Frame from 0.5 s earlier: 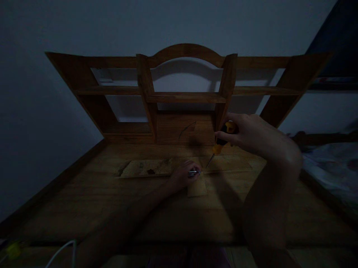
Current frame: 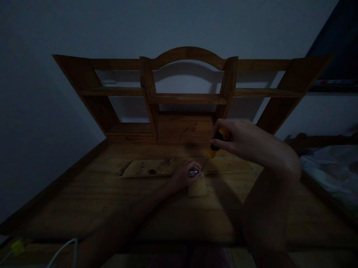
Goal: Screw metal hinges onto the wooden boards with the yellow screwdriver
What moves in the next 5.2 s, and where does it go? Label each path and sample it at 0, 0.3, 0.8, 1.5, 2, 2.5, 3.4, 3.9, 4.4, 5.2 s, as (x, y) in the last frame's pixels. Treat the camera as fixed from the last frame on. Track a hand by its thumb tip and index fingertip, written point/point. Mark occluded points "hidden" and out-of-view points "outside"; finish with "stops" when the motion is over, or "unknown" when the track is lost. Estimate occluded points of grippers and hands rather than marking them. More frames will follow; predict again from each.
yellow and black screwdriver: (213, 150) (216, 150) (212, 152) (211, 153) (204, 149) (202, 148) (205, 148) (204, 149) (199, 149) (200, 149)
left hand: (199, 174)/(200, 171) (199, 174)/(201, 172) (200, 174)/(202, 172) (201, 174)/(202, 172) (201, 174)/(202, 173) (201, 174)/(203, 173) (187, 187)/(180, 193) unknown
right hand: (212, 141)/(215, 137) (216, 139)/(220, 134) (213, 141)/(215, 137) (209, 143)/(214, 139) (199, 138)/(199, 136) (197, 131)/(197, 130) (196, 130)/(199, 130) (194, 131)/(197, 131) (193, 135)/(192, 132) (192, 128)/(196, 131)

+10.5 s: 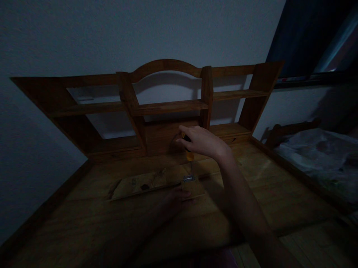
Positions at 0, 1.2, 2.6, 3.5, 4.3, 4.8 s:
right hand: (179, 141)/(179, 137) (184, 136)/(187, 136) (188, 139)/(186, 135) (185, 141)/(184, 139) (183, 140)/(183, 142) (186, 140)/(183, 140)

